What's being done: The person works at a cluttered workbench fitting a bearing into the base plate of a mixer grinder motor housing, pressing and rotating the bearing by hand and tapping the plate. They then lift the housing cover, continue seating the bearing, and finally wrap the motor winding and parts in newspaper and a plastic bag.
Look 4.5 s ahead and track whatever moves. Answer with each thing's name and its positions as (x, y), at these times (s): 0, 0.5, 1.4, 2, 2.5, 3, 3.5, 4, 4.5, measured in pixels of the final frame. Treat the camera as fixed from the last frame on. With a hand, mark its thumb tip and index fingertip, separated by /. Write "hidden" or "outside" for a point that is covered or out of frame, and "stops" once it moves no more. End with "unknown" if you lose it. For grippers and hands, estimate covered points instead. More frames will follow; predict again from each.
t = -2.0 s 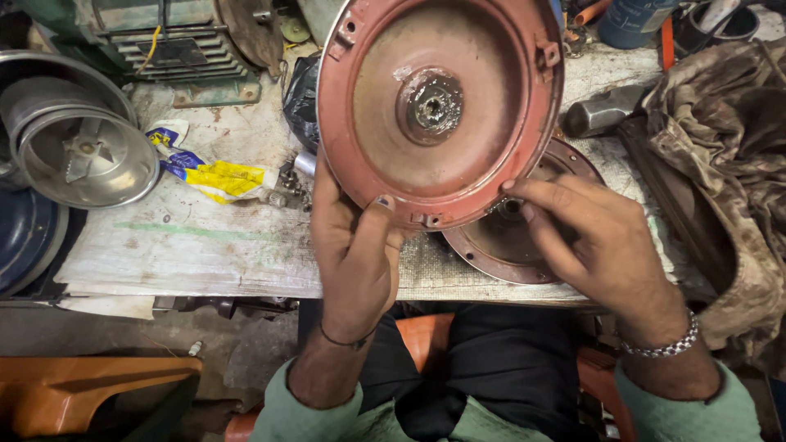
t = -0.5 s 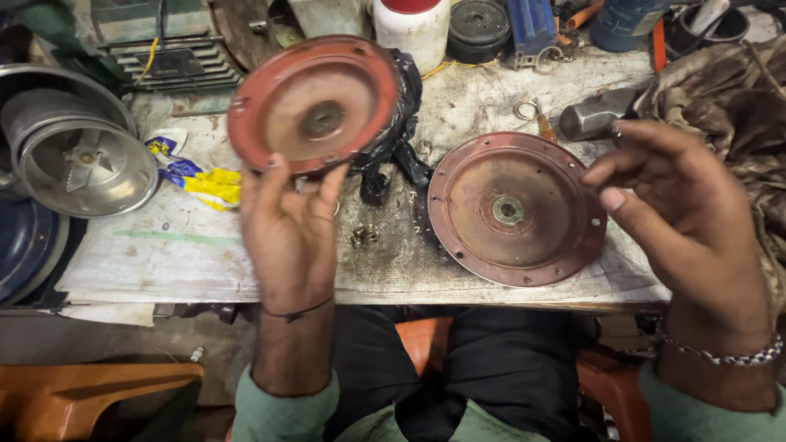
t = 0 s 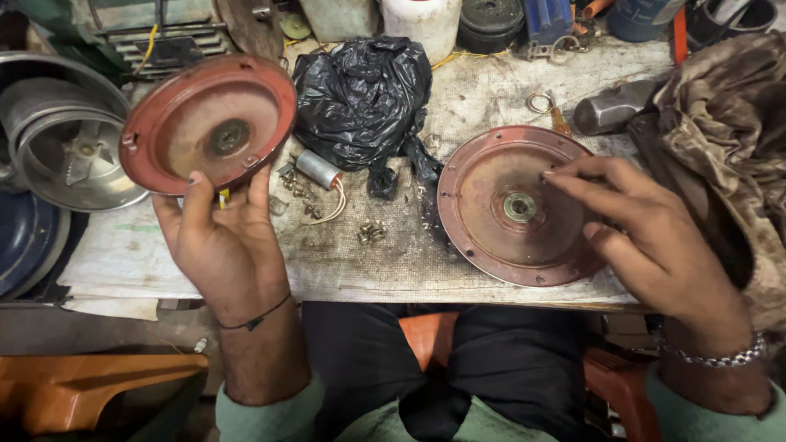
red round fan motor cover with dark hub: (209, 126) (230, 142) stops
left hand: (201, 175)/(156, 142) (229, 216)/(155, 185) (476, 281)/(477, 262) (478, 287)/(488, 276) (478, 290)/(496, 280) (482, 294)/(503, 282) (484, 296)/(503, 283) (486, 296)/(507, 283) (487, 297)/(512, 284)
right hand: (600, 233)/(555, 176) (564, 252)/(560, 174) (570, 252)/(528, 211) (569, 257)/(544, 206) (562, 258)/(536, 213) (536, 262)/(538, 213) (551, 251)/(551, 199) (541, 258)/(539, 211) (530, 258)/(526, 198)

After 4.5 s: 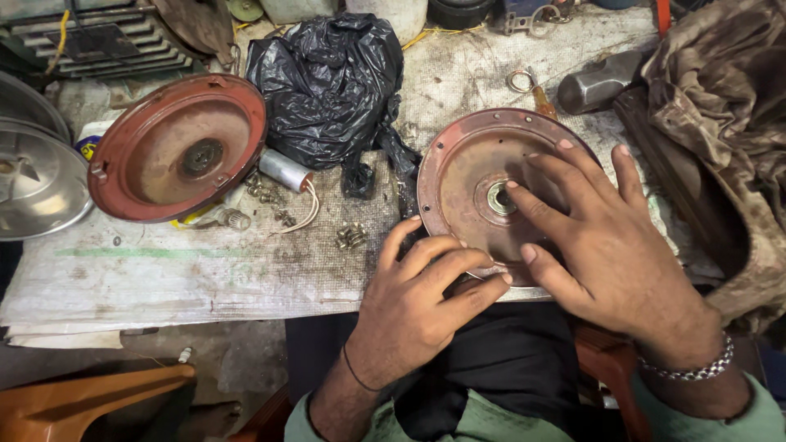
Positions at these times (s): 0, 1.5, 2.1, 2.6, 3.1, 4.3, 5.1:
left hand: (482, 299)/(507, 283) (476, 293)/(494, 278) (476, 294)/(495, 279) (486, 289)/(484, 246) (491, 295)/(448, 199) (483, 288)/(456, 211) (485, 288)/(458, 211)
right hand: (524, 252)/(516, 187) (509, 295)/(514, 197) (536, 308)/(516, 200) (529, 317)/(522, 197) (521, 322)/(519, 197) (510, 314)/(528, 191) (510, 314)/(529, 187)

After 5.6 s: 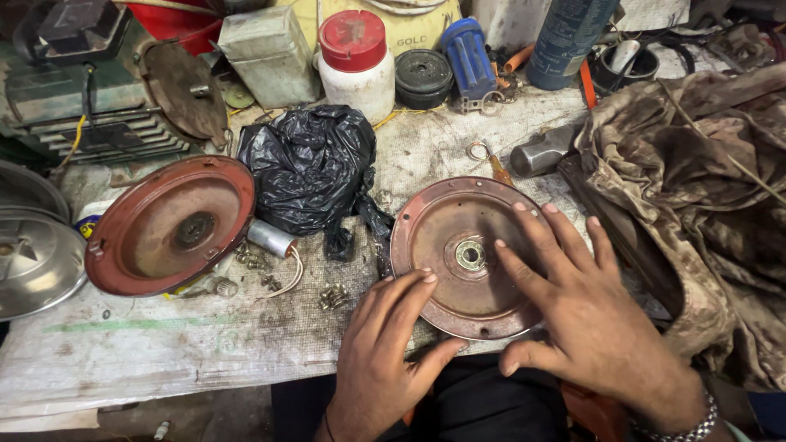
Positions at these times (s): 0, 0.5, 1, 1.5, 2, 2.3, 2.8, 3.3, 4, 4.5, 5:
left hand: (462, 346)/(430, 275) (459, 347)/(430, 288) stops
right hand: (493, 373)/(505, 245) (490, 385)/(495, 259) (489, 362)/(493, 244) (498, 392)/(499, 259) (500, 380)/(492, 244) (492, 386)/(492, 253) (484, 376)/(495, 253) (486, 392)/(493, 260) (514, 383)/(504, 249) (483, 389)/(494, 250) (479, 391)/(493, 255)

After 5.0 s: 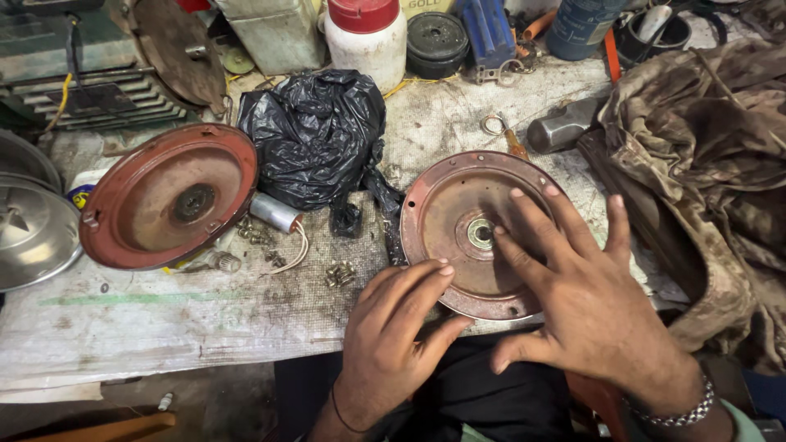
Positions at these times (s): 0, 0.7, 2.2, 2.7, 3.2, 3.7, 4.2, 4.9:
left hand: (467, 324)/(448, 267) (468, 323)/(446, 267) (435, 259)/(446, 197) (437, 268)/(449, 200) (438, 274)/(448, 201) (441, 265)/(444, 198) stops
right hand: (489, 368)/(507, 231) (492, 368)/(507, 231) (495, 326)/(499, 227) (497, 329)/(501, 225) (497, 327)/(499, 218) (493, 320)/(497, 218) (497, 323)/(497, 222) (500, 315)/(495, 215)

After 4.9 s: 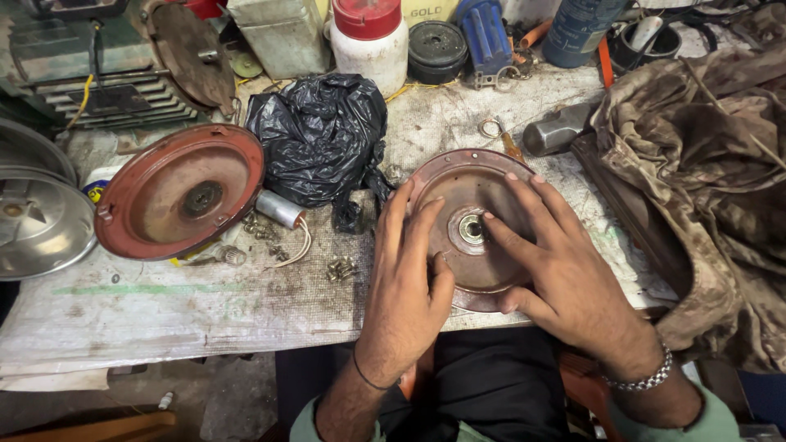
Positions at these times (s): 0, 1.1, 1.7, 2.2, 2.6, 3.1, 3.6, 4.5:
right hand: (493, 308)/(490, 214) (485, 338)/(494, 241) (491, 302)/(488, 211) (476, 313)/(485, 211) (523, 346)/(507, 241) (469, 334)/(459, 214) (535, 375)/(502, 253) (731, 285)/(547, 239)

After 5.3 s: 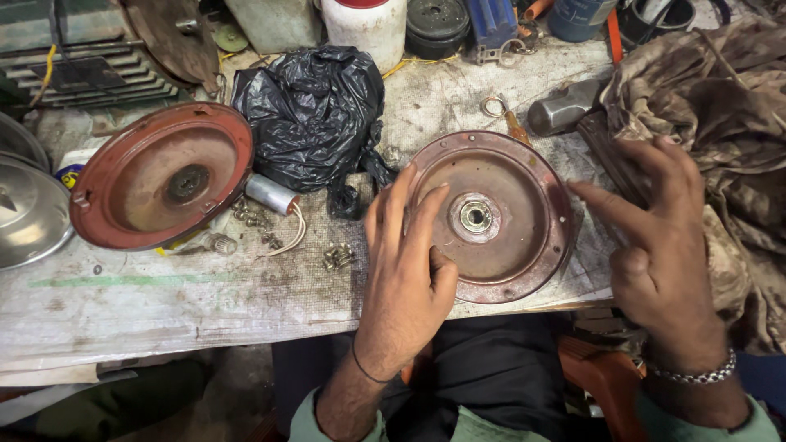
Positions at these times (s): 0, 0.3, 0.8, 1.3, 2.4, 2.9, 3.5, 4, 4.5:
crumpled brown patterned cloth: (718, 135) (718, 135) (718, 135) (718, 135) (718, 135) (718, 135) (718, 135) (716, 158) (726, 162)
left hand: (433, 261)/(441, 187) (433, 261)/(441, 188) (433, 261)/(441, 188) (433, 262)/(440, 188) (435, 261)/(441, 184) (438, 261)/(442, 184) (436, 261)/(439, 186) (515, 320)/(457, 190) (509, 318)/(454, 190)
right hand: (627, 239)/(577, 182) (597, 243)/(574, 179) (578, 300)/(567, 218) (611, 307)/(555, 224) (486, 342)/(503, 219) (480, 337)/(503, 219) (594, 224)/(639, 139) (666, 148)/(685, 147) (678, 147)/(674, 157)

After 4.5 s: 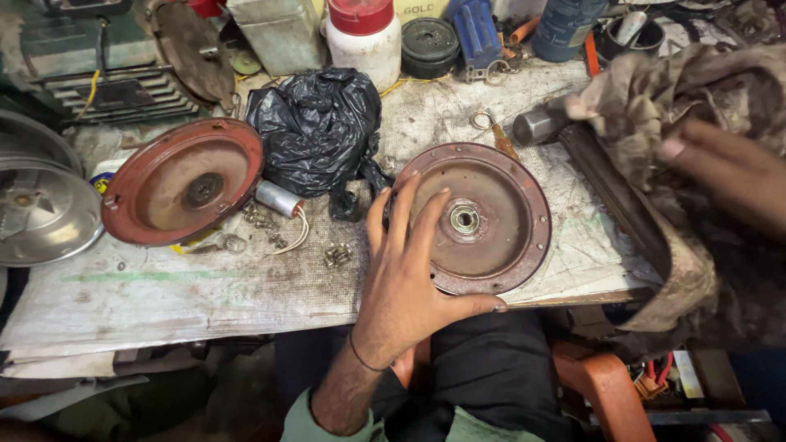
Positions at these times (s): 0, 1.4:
crumpled brown patterned cloth: (690, 166) (671, 172)
left hand: (495, 310)/(442, 192) (492, 305)/(474, 277)
right hand: (654, 155)/(653, 164) (694, 132)/(695, 128)

